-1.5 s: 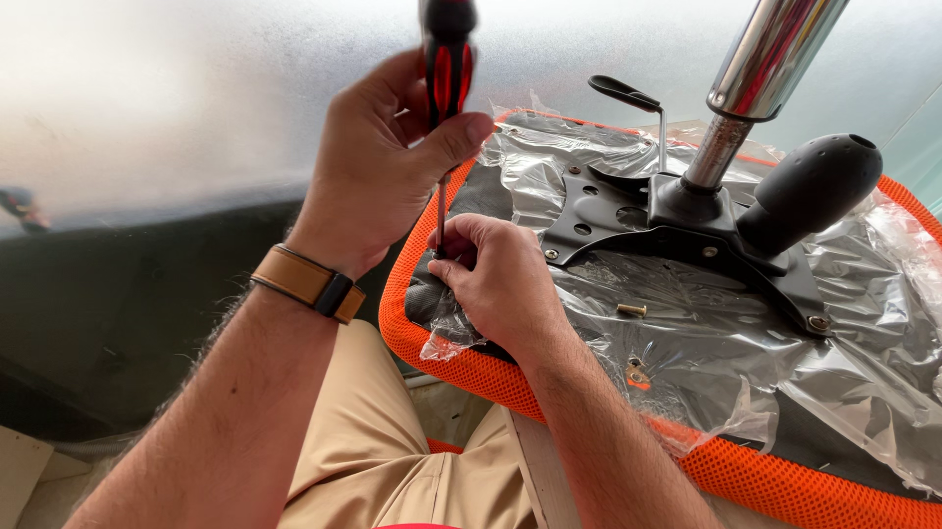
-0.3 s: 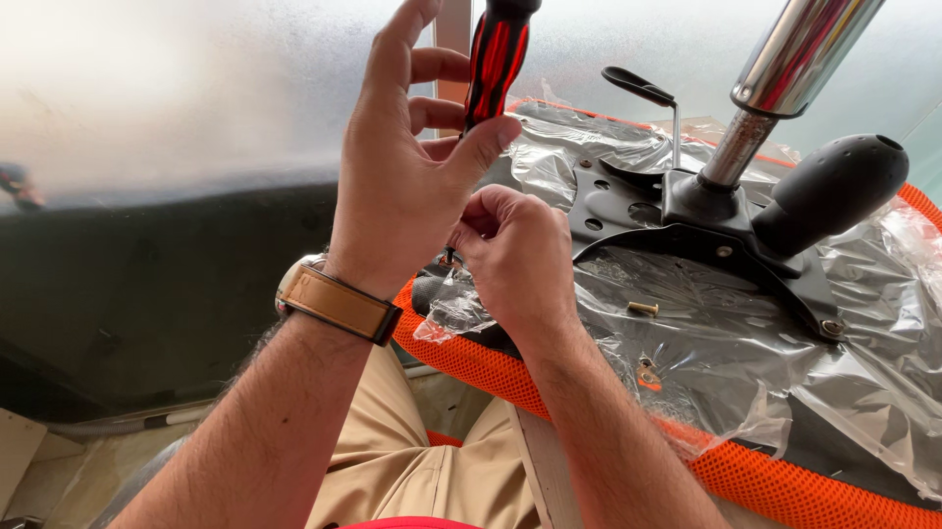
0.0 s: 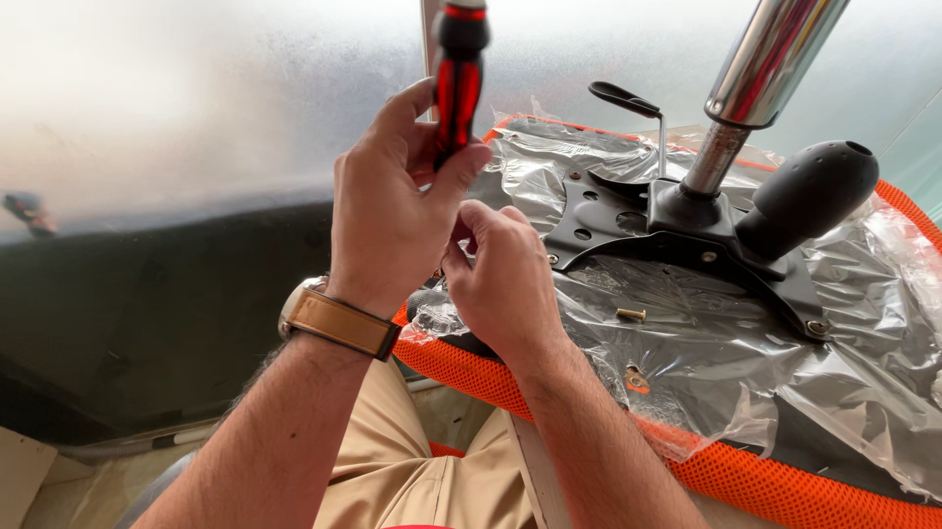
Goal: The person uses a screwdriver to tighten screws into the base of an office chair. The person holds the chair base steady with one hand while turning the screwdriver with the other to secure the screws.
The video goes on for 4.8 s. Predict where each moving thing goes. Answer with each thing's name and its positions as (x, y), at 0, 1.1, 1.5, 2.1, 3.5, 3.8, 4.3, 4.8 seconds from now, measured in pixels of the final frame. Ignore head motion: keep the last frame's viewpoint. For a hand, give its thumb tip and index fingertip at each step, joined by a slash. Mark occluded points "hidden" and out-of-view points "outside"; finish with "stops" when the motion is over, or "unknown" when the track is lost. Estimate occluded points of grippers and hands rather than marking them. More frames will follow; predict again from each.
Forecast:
red and black screwdriver: (455, 125) (449, 116) (440, 126) (394, 133) (421, 141) (424, 142) (421, 145) (444, 133)
left hand: (489, 151)/(449, 77) (471, 148)/(376, 41) (481, 142)/(406, 24) (437, 81)/(361, 20) (414, 85)/(410, 55) (448, 84)/(411, 60) (428, 84)/(399, 13) (447, 96)/outside
right hand: (442, 244)/(448, 232) (444, 249)/(442, 237) (436, 258)/(450, 251) (426, 256)/(440, 247) (417, 185)/(410, 125) (411, 197)/(431, 155) (419, 203)/(425, 162) (434, 203)/(440, 153)

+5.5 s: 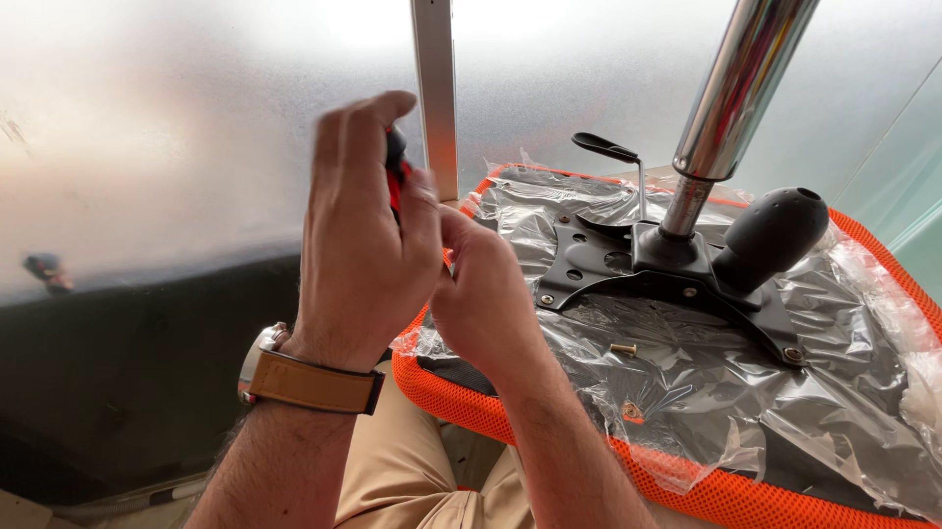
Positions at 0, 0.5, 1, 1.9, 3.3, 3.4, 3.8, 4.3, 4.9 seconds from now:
left hand: (419, 167)/(401, 99) (407, 168)/(398, 95) (423, 166)/(403, 106) (429, 178)/(417, 97) (403, 181)/(360, 82) (407, 192)/(366, 105) (415, 184)/(364, 86) (437, 196)/(380, 88) (434, 188)/(383, 96)
right hand: (416, 256)/(407, 225) (421, 245)/(412, 210) (416, 255)/(411, 213) (420, 264)/(427, 234) (393, 254)/(416, 213) (386, 256)/(422, 203) (400, 250)/(427, 225) (415, 252)/(431, 227) (415, 252)/(441, 232)

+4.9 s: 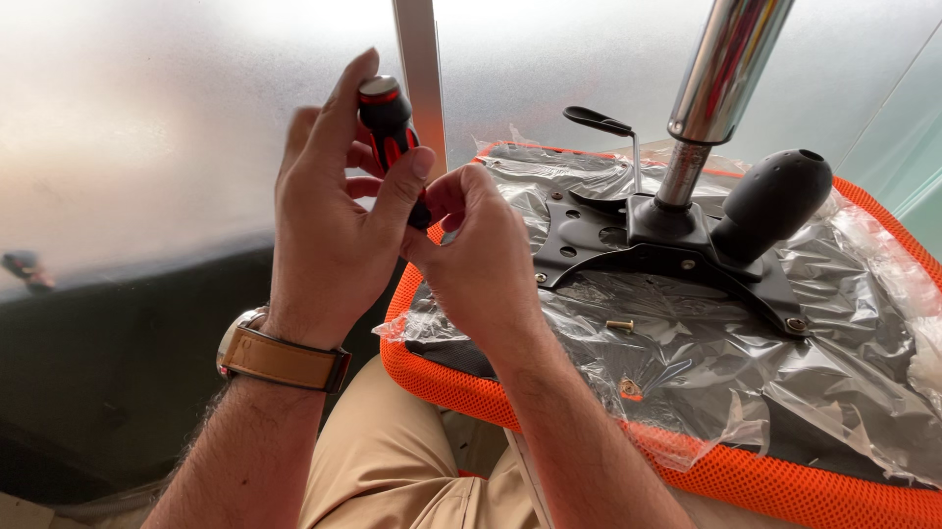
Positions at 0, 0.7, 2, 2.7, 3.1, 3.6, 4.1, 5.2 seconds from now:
red and black screwdriver: (405, 176) (391, 171) (413, 179) (403, 182) (403, 179) (415, 180) (406, 181) (481, 168)
left hand: (420, 164)/(360, 64) (396, 144)/(331, 38) (420, 155)/(387, 30) (421, 175)/(378, 59) (380, 155)/(350, 28) (398, 167)/(393, 51) (413, 162)/(385, 72) (483, 147)/(435, 63)
right hand: (403, 233)/(430, 212) (401, 227)/(395, 192) (388, 227)/(400, 173) (388, 237)/(420, 212) (395, 232)/(410, 205) (401, 224)/(409, 192) (407, 262)/(433, 199) (551, 289)/(548, 271)

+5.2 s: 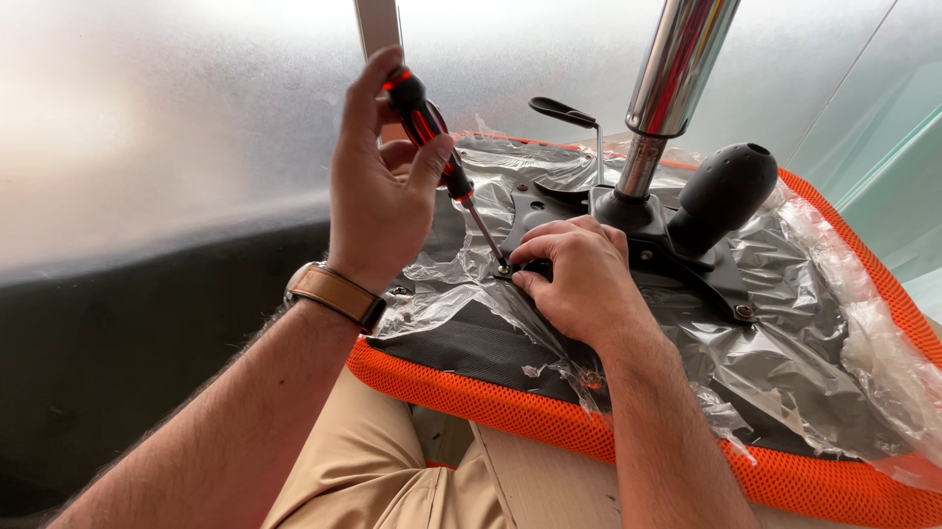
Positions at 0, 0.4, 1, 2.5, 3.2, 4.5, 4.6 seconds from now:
red and black screwdriver: (445, 162) (471, 156) (487, 154) (515, 156) (508, 167) (520, 165) (511, 167)
left hand: (447, 141)/(396, 54) (471, 146)/(449, 47) (511, 117)/(474, 49) (566, 104)/(517, 69) (530, 105)/(527, 51) (548, 109)/(545, 58) (559, 101)/(519, 66)
right hand: (517, 282)/(514, 265) (506, 279)/(505, 254) (496, 233)/(494, 216) (505, 240)/(498, 234) (502, 241)/(498, 236) stops

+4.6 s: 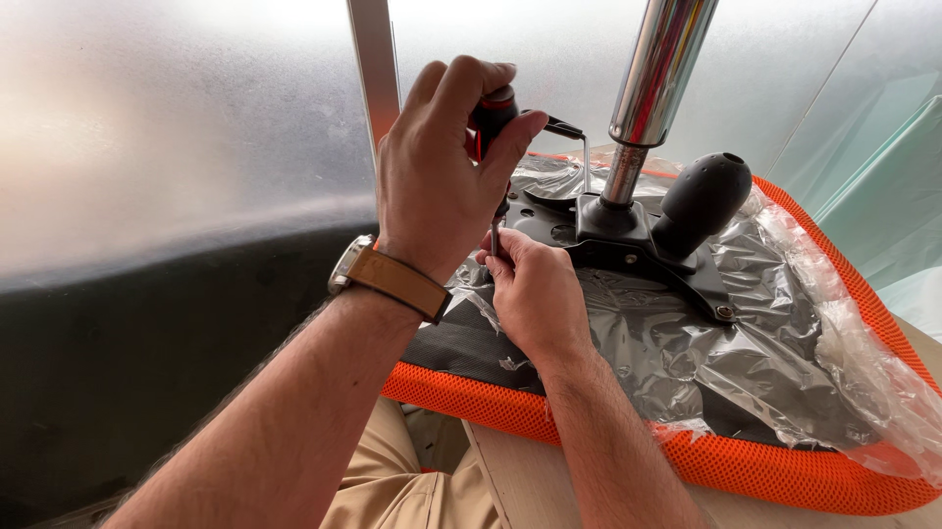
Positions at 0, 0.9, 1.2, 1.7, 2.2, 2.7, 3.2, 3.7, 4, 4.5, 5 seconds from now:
red and black screwdriver: (497, 176) (509, 167) (507, 168) (508, 169) (503, 177) (505, 178) (506, 175) (517, 173) (497, 176) (476, 177) (497, 186)
left hand: (543, 114)/(504, 80) (554, 139)/(520, 76) (555, 113)/(522, 76) (543, 121)/(546, 61) (556, 113)/(531, 84) (539, 122)/(543, 77) (542, 126)/(532, 75) (555, 165)/(571, 115) (555, 157)/(534, 93) (508, 128)/(498, 90) (525, 142)/(551, 98)

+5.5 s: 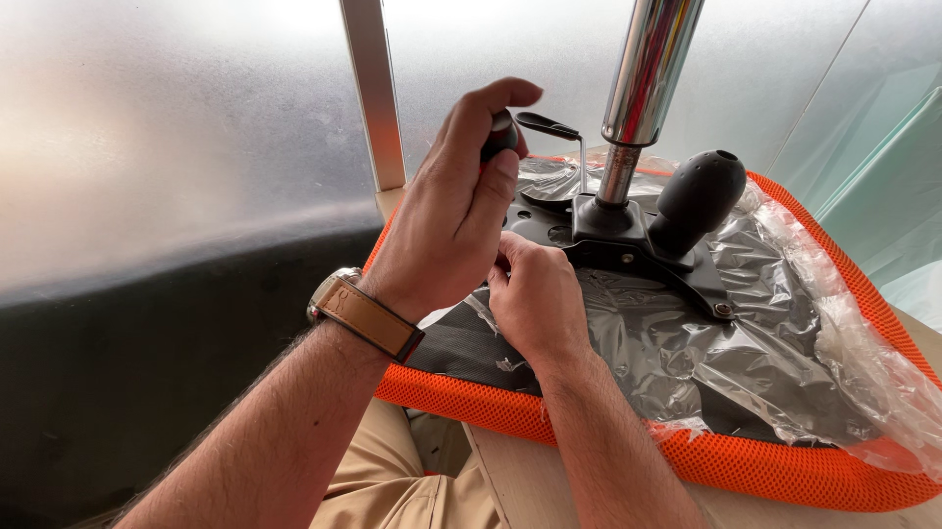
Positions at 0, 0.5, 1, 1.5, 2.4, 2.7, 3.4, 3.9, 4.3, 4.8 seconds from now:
red and black screwdriver: (496, 176) (479, 188) (480, 184) (468, 186) (466, 191) (462, 196) (461, 204) (455, 191) (471, 184) (488, 179)
left hand: (501, 156)/(527, 96) (542, 164)/(499, 118) (526, 150)/(497, 114) (466, 162)/(439, 67) (494, 149)/(460, 125) (508, 155)/(479, 114) (484, 155)/(448, 149) (477, 171)/(463, 109) (500, 157)/(482, 88) (501, 179)/(522, 94)
right hand: (489, 260)/(485, 253) (482, 260)/(482, 250) (483, 261)/(483, 257) (482, 260)/(482, 244) (479, 259)/(480, 248) (480, 260)/(481, 244) (485, 258)/(483, 240) (469, 250)/(472, 245) (472, 249)/(477, 251) (476, 246)/(479, 250)

